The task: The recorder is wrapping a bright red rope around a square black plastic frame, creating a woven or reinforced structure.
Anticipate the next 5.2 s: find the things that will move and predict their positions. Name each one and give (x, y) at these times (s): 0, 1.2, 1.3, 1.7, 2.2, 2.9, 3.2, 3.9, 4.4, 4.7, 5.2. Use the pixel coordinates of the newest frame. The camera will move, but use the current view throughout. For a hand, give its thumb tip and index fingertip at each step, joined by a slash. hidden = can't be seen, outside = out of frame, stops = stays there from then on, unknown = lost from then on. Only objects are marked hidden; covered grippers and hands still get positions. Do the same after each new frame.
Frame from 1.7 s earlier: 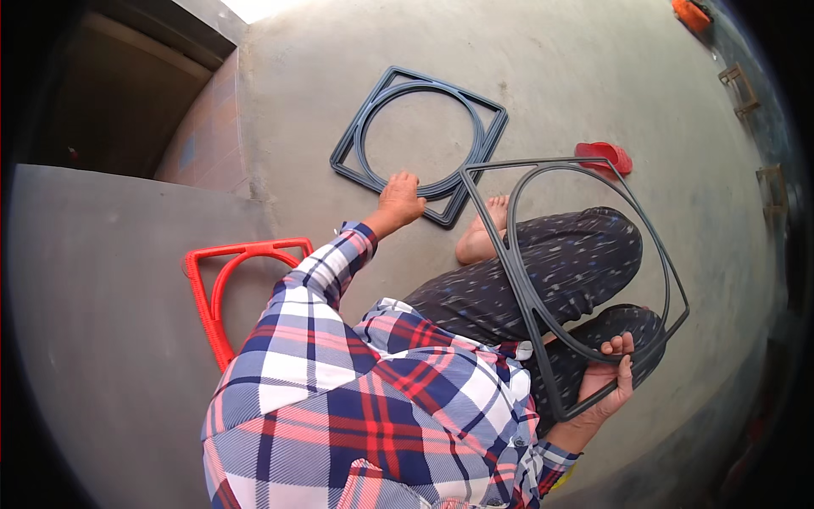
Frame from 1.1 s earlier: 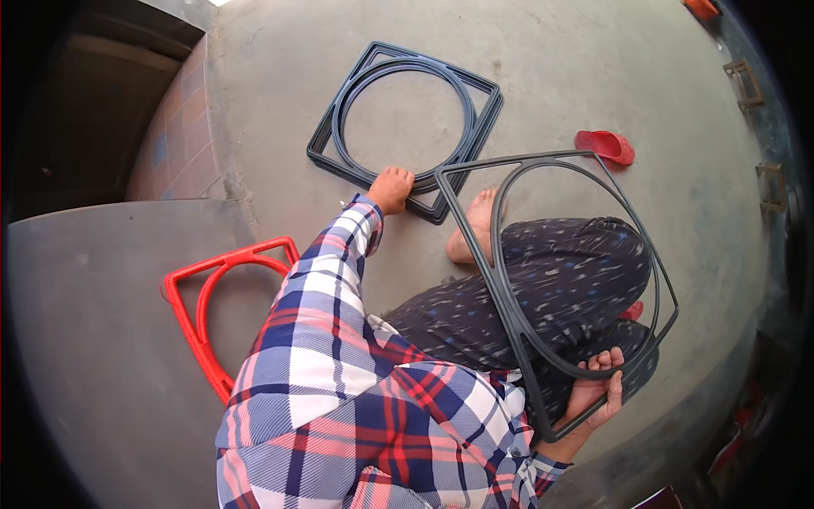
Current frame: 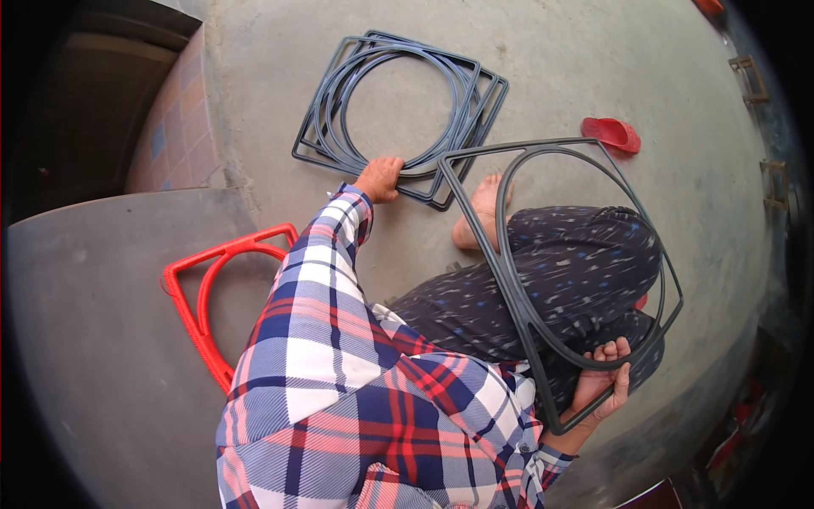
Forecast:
square black plastic frame with inner ring: (572, 261) (564, 246) (564, 248) (614, 259) (603, 327) (602, 289) (598, 265) stops
stack of dark square plastic frames: (399, 116) (391, 129) (377, 131) stops
bundle of bright red rope: hidden hidden hidden hidden hidden (527, 398) (542, 425) (565, 449) (624, 403) (589, 312) (553, 318)
left hand: (391, 188)/(396, 169) (411, 200)/(402, 181) (430, 181)/(429, 189) (478, 108)/(542, 151) (491, 205)/(535, 183) (478, 160)/(505, 143) (485, 114)/(494, 94) (562, 474)/(593, 403) (650, 414)/(650, 379) (628, 296)/(603, 295) (571, 309)/(564, 307)
right hand: (627, 366)/(622, 338) (617, 356)/(614, 330) (607, 362)/(607, 338) (594, 384)/(597, 366) (623, 392)/(593, 377) (522, 398)/(531, 403) (544, 429)/(549, 430) (579, 460)/(598, 420) (593, 427)/(602, 409) (563, 364)/(563, 360) (525, 331)/(528, 331)

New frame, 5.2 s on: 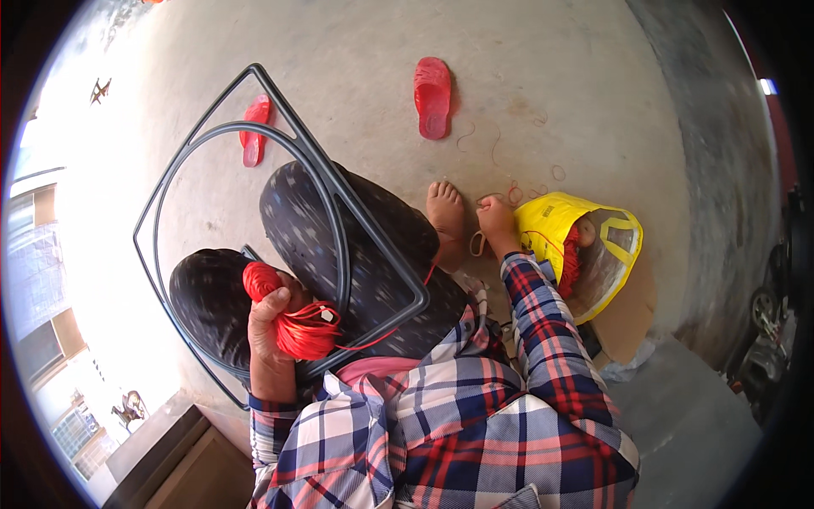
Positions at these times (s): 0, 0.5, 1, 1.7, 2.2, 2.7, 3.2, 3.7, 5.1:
bundle of bright red rope: (289, 313) (301, 307) (308, 304) (254, 311) (245, 361) (239, 337) (257, 310) (251, 284) (262, 296)
left hand: (285, 289)/(287, 293) (305, 291)/(299, 285) (315, 281)/(301, 282) (263, 309)/(252, 303) (247, 364)/(239, 358) (240, 351)/(231, 349) (270, 319)/(261, 316) (273, 284)/(245, 263) (281, 281)/(263, 266)
right hand: (481, 206)/(484, 200) (492, 204)/(497, 203) (488, 195)/(493, 197) (326, 152)/(312, 125) (257, 302)/(244, 287) (273, 345)/(266, 339) (307, 308)/(291, 322) (285, 295)/(201, 269) (243, 289)/(245, 281)

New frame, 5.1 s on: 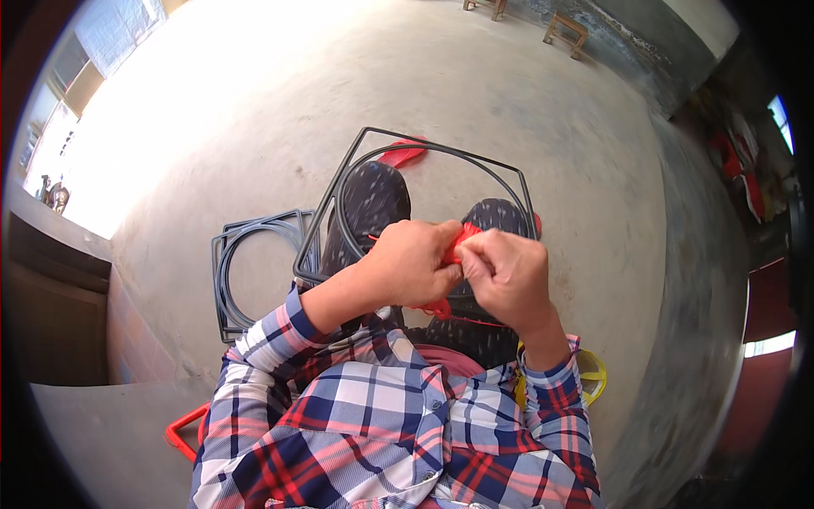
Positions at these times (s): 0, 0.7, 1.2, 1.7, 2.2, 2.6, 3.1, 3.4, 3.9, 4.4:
bundle of bright red rope: (441, 262) (440, 261) (448, 263) (439, 260) (451, 273) (463, 277) (431, 279) (451, 271) (448, 274) (446, 297)
left hand: (454, 268)/(445, 247) (456, 238)/(463, 227) (457, 255)/(455, 241) (451, 239)/(463, 224) (463, 237)/(467, 237) (462, 249)/(479, 237) (464, 283)/(450, 268) (465, 245)/(464, 240) (459, 268)/(456, 246) (460, 302)/(467, 281)
right hand: (465, 245)/(473, 243) (495, 239)/(493, 251) (465, 266)/(474, 257) (483, 254)/(486, 258) (486, 286)/(494, 273) (513, 239)/(513, 251) (472, 266)/(476, 252) (471, 268)/(489, 224) (479, 277)/(496, 228) (518, 248)/(504, 219)

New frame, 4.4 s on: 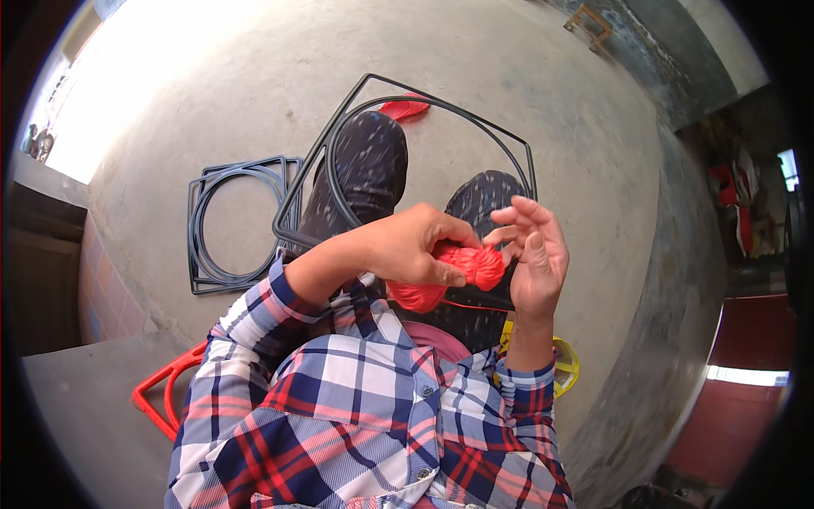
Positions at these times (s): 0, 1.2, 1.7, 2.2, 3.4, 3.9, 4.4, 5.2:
square black plastic frame with inner ring: (424, 197) (424, 197) (424, 197) (424, 197) (427, 186) (512, 114) (533, 103) (498, 145)
bundle of bright red rope: (445, 272) (623, 239) (453, 278) (485, 257) (479, 269) (558, 291) (547, 293) (539, 294)
left hand: (461, 281)/(469, 259) (459, 253)/(459, 269) (420, 259)/(415, 258) (392, 257)/(390, 253) (365, 265)/(383, 245) (503, 205)/(494, 210) (491, 245)/(500, 224) (467, 265)/(466, 256)
right hand: (534, 236)/(516, 200) (636, 230)/(639, 214) (455, 274)/(442, 236) (468, 253)/(474, 229) (477, 259)/(479, 246) (564, 282)/(567, 272) (556, 285)/(559, 275) (545, 283)/(544, 273)

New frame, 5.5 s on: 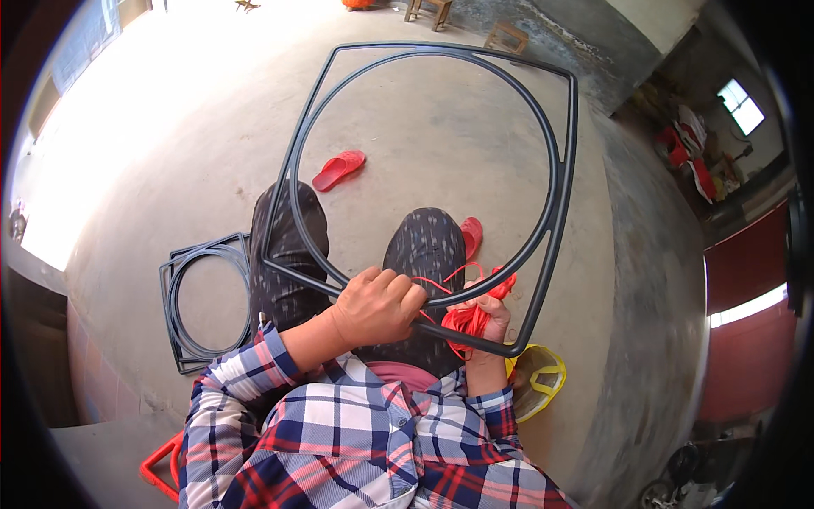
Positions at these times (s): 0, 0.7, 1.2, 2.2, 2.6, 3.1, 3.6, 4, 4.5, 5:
square black plastic frame with inner ring: (424, 179) (425, 194) (421, 221) (431, 199) (437, 185) (438, 186) (419, 224) (387, 80) (338, 173) (345, 217)
bundle of bright red rope: (480, 309) (481, 309) (489, 306) (488, 310) (489, 314) (491, 315) (465, 309) (461, 314) (473, 290) (458, 294)
left hand: (407, 314)/(409, 300) (422, 316)/(415, 308) (441, 341)/(465, 324) (431, 353)/(464, 336) (430, 355)/(462, 342) (433, 353)/(464, 340) (423, 312)/(435, 263) (318, 181)/(321, 154) (201, 212)/(220, 201) (233, 240)/(250, 236)
right hand: (482, 299)/(481, 289) (486, 298)/(482, 290) (492, 298)/(487, 288) (484, 311)/(483, 303) (483, 321)/(486, 309) (486, 316)/(489, 308) (473, 301)/(473, 291) (461, 309)/(465, 301) (481, 280)/(479, 270) (454, 288)/(449, 265)

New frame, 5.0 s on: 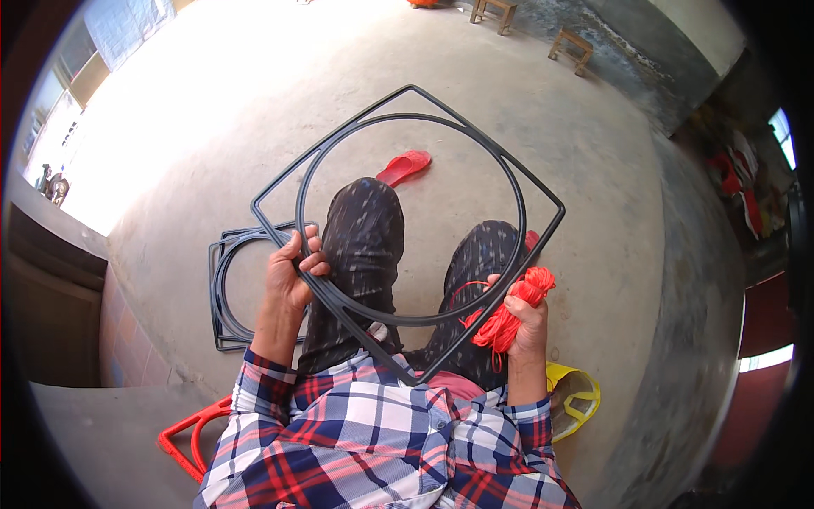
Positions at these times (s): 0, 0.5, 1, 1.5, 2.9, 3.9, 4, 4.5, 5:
square black plastic frame with inner ring: (411, 219) (420, 225) (428, 217) (436, 210) (433, 239) (436, 245) (436, 239) (433, 211) (445, 108)
bundle of bright red rope: (513, 309) (520, 328) (530, 341) (527, 359) (523, 340) (517, 323) (518, 320) (513, 313) (506, 320)
left hand: (293, 229)/(311, 227) (301, 245)/(319, 241) (299, 250)/(315, 247) (299, 249)/(313, 246) (304, 239)/(321, 237) (384, 347)/(396, 300) (389, 349)/(398, 296) (390, 242)/(402, 228) (388, 73)/(401, 82)
right hand: (510, 302)/(508, 279) (516, 322)/(518, 296) (518, 335)/(523, 301) (506, 357)/(517, 324) (519, 337)/(524, 326) (519, 313)/(523, 299) (520, 312)/(523, 297) (521, 304)/(519, 294) (507, 314)/(504, 305)

